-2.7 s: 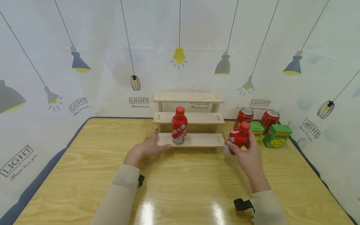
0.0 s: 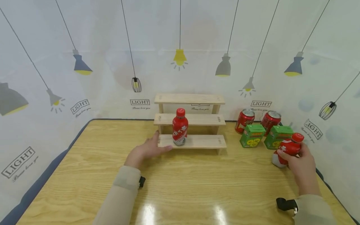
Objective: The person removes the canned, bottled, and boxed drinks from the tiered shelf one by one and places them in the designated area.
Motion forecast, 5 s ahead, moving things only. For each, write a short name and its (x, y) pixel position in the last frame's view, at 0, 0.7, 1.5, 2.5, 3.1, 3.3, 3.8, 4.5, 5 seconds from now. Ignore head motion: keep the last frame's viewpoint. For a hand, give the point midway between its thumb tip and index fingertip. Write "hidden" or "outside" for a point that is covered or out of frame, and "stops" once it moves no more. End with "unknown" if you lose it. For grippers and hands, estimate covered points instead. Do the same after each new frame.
red and white drink bottle: (180, 128) (180, 128) (180, 128) (180, 128) (180, 128) (180, 127) (182, 132) (190, 138) (202, 144)
right hand: (282, 142) (293, 134) (239, 109) (182, 118) (179, 121) (179, 121) (181, 126) (189, 131) (201, 136)

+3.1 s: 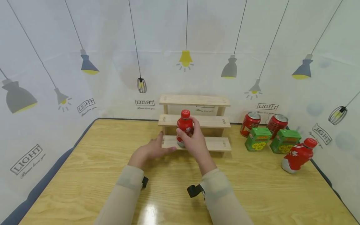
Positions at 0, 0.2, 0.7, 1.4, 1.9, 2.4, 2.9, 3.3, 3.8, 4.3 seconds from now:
red and white drink bottle: (184, 129) (185, 129) (186, 134) (194, 139) (206, 146) (222, 149) (240, 151) (252, 152) (267, 153) (275, 153)
right hand: (183, 122) (184, 122) (186, 127) (193, 132) (206, 138) (222, 141) (239, 142) (252, 142) (267, 143) (275, 144)

